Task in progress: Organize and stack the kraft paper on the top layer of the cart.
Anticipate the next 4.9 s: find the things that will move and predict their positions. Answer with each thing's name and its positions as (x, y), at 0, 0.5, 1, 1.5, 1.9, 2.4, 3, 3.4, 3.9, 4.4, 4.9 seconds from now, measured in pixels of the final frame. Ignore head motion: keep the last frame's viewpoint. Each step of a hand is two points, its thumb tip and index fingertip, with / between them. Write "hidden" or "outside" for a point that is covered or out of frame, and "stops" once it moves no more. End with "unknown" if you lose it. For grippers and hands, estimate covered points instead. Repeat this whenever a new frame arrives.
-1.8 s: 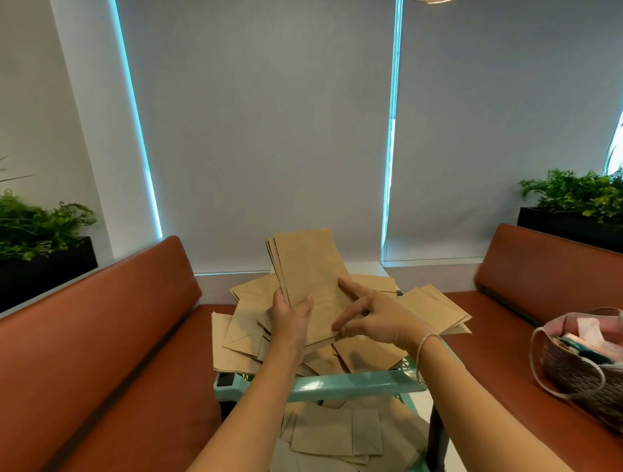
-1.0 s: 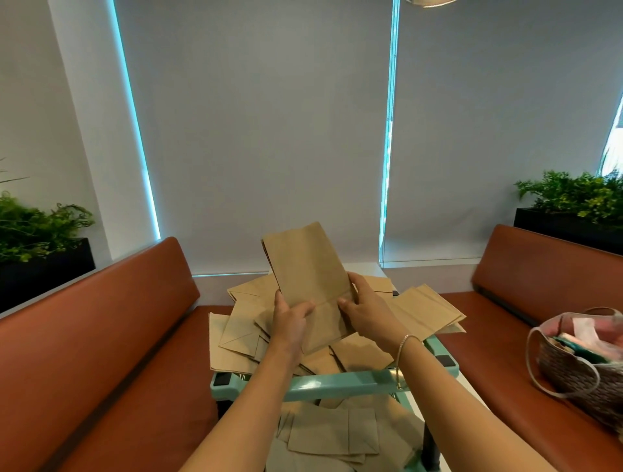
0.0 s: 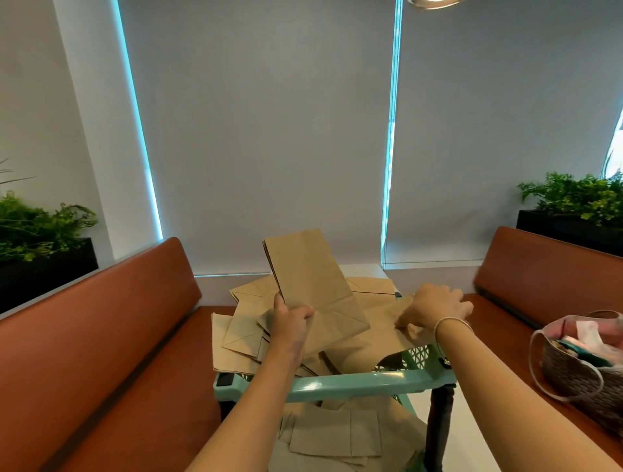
stack of kraft paper bags: (313, 288) (313, 288) (302, 291) (303, 272) (321, 266) (317, 266) (310, 283) (312, 289) (316, 291) (302, 294) (304, 289)
kraft paper bag: (421, 316) (364, 238) (316, 279) hidden hidden hidden hidden hidden hidden hidden hidden
kraft paper bag: hidden hidden (430, 315) (430, 315) (430, 315) (430, 315) (430, 315) (425, 315) (386, 279) (316, 277) (308, 280)
left hand: (312, 308)/(285, 288) (308, 308)/(286, 286) (292, 290)/(281, 283) (299, 283)/(278, 276) (302, 236)/(289, 227) (290, 228)/(274, 221) (321, 296)/(298, 285) (320, 305)/(298, 290) (318, 302)/(299, 289) (292, 290)/(286, 280) (306, 293)/(286, 283)
right hand: (397, 322)/(422, 305) (391, 226)/(378, 220) (343, 313)/(322, 307) (351, 284)/(360, 286) (347, 280)/(353, 275) (337, 277)/(340, 270) (365, 278)/(375, 274) (414, 312)/(432, 302) (399, 260)/(398, 266) (339, 312)/(325, 302) (344, 290)/(354, 274)

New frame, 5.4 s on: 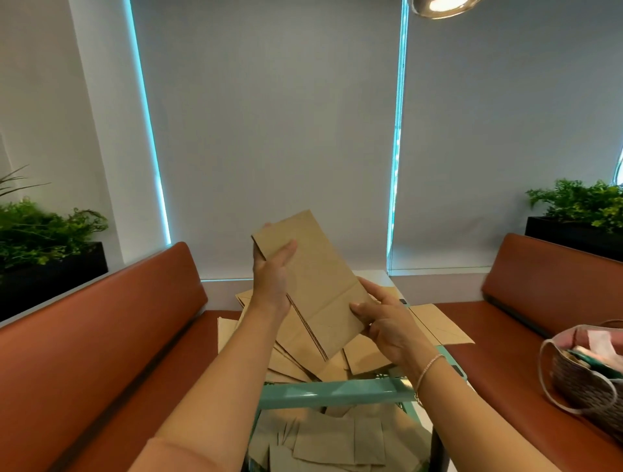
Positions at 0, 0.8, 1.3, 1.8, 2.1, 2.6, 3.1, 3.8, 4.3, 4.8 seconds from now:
stack of kraft paper bags: (314, 279) (324, 279) (322, 296) (321, 298) (307, 303) (304, 297) (318, 278) (320, 285) (323, 282) (317, 280)
kraft paper bag: (434, 324) (434, 324) (429, 324) (382, 271) (321, 282) (312, 282) (324, 269) hidden hidden hidden
left hand: (297, 242)/(280, 226) (331, 289)/(312, 282) (326, 304)/(307, 293) (324, 306)/(304, 295) (303, 298)/(299, 287) (305, 295)/(279, 289) (319, 272)/(315, 263) (284, 227)/(275, 234) (341, 287)/(312, 279) (329, 287)/(303, 274)
right hand: (347, 306)/(349, 280) (350, 300)/(358, 285) (415, 325)/(434, 326) (406, 259)/(391, 254) (347, 301)/(329, 293) (351, 298)/(356, 281) (344, 295)/(347, 292) (384, 274)/(357, 284) (365, 283)/(353, 285) (357, 275)/(345, 290)

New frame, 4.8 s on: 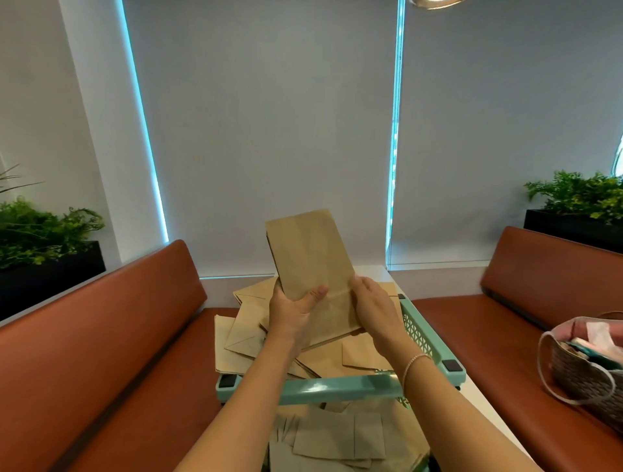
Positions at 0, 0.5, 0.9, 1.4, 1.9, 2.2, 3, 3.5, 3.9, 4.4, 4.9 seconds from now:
stack of kraft paper bags: (314, 275) (318, 278) (317, 288) (321, 290) (320, 289) (314, 290) (302, 288) (311, 272) (320, 263) (318, 269) (312, 256)
kraft paper bag: (372, 336) (372, 336) (372, 336) (369, 331) (370, 300) (352, 240) (336, 291) (324, 266) hidden hidden hidden
left hand: (327, 283)/(301, 270) (323, 296)/(306, 286) (321, 304)/(296, 287) (320, 306)/(297, 286) (320, 306)/(293, 287) (311, 300)/(295, 289) (315, 297)/(290, 288) (314, 287)/(298, 270) (302, 232)/(288, 219) (279, 216)/(274, 216) (333, 270)/(304, 258)
right hand: (355, 270)/(343, 285) (350, 282)/(346, 285) (366, 280)/(376, 280) (373, 295)/(389, 285) (375, 270)/(366, 266) (374, 224)/(377, 215) (364, 305)/(352, 303) (347, 281)/(339, 291) (341, 288)/(347, 280) (335, 285)/(336, 281) (354, 261)/(352, 264)

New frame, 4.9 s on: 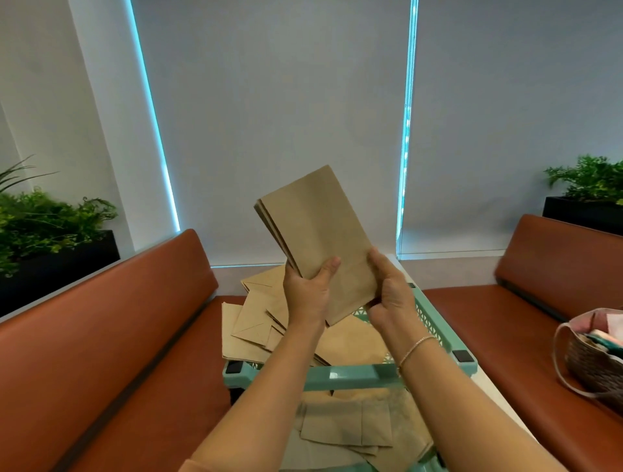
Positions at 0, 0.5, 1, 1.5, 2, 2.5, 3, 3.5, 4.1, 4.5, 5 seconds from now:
stack of kraft paper bags: (319, 243) (315, 253) (322, 254) (310, 263) (311, 261) (312, 265) (316, 261) (327, 279) (306, 257) (331, 258) (334, 264)
kraft paper bag: (348, 341) (348, 341) (348, 341) (343, 340) (350, 334) (365, 202) (351, 266) (367, 278) (317, 252) hidden hidden
left hand: (340, 258)/(310, 246) (333, 260)/(306, 249) (336, 278)/(312, 262) (328, 283)/(293, 274) (325, 284)/(297, 272) (326, 287)/(304, 273) (320, 285)/(325, 279) (330, 280)/(326, 276) (306, 270)/(295, 258) (325, 240)/(316, 227) (312, 215)/(295, 206)
right hand: (362, 249)/(361, 251) (343, 260)/(350, 275) (348, 262)/(345, 274) (343, 346)/(357, 320) (364, 318)/(361, 314) (399, 232)/(394, 222) (401, 253)/(385, 249) (415, 253)/(395, 250) (362, 268)/(347, 293) (367, 258)/(359, 267) (378, 279)/(381, 289)

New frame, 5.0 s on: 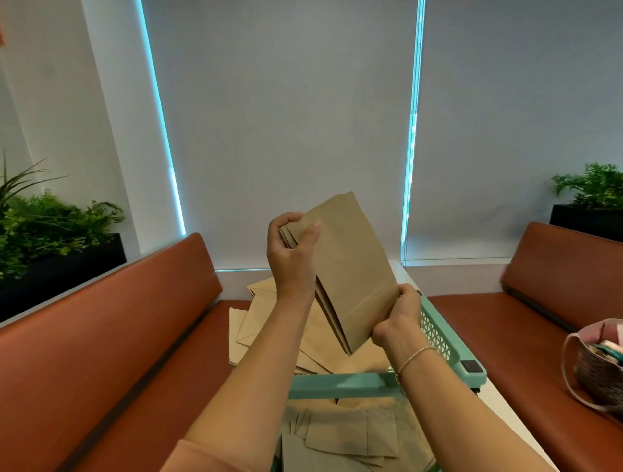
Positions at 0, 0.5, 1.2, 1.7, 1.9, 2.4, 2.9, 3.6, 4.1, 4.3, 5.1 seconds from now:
stack of kraft paper bags: (341, 271) (334, 266) (356, 287) (385, 295) (385, 295) (386, 297) (389, 296) (379, 287) (362, 284) (359, 282) (354, 241)
kraft paper bag: (261, 319) (261, 319) (261, 319) (284, 312) (293, 307) (304, 305) (325, 294) (379, 273) (365, 281) hidden hidden
left hand: (319, 222)/(303, 213) (360, 285)/(334, 275) (360, 282)/(337, 279) (322, 323)/(297, 290) (322, 324)/(296, 291) (323, 325)/(301, 295) (326, 276)/(313, 272) (394, 325)/(391, 301) (356, 275)/(341, 282) (352, 279)/(334, 271) (378, 262)/(354, 252)
right hand: (384, 286)/(388, 296) (380, 277)/(373, 283) (355, 291)/(364, 283) (382, 294)/(395, 290) (382, 294)/(394, 289) (384, 294)/(396, 291) (386, 292)/(400, 291) (385, 267)/(390, 273) (366, 279)/(372, 271) (361, 287)/(366, 277) (369, 262)/(365, 263)

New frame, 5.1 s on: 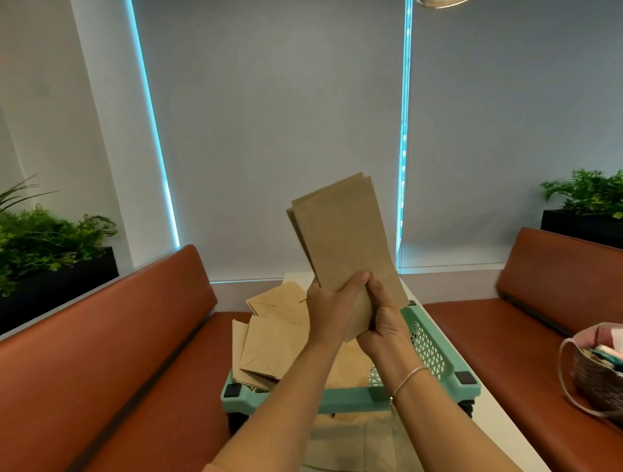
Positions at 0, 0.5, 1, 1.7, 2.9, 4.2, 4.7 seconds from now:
stack of kraft paper bags: (346, 253) (346, 289) (358, 311) (361, 319) (354, 311) (308, 254) (253, 282)
kraft paper bag: (273, 348) (273, 348) (267, 354) (297, 310) (355, 309) hidden hidden
left hand: (370, 274)/(346, 264) (349, 292)/(337, 288) (282, 345)/(253, 314) (284, 262)/(289, 260) (351, 298)/(330, 291) (322, 266)/(300, 260) (264, 287)/(248, 285)
right hand: (361, 273)/(357, 275) (351, 300)/(356, 288) (363, 319)/(370, 307) (368, 320)/(374, 311) (357, 299)/(360, 291) (329, 279)/(329, 291) (280, 374)/(300, 321)

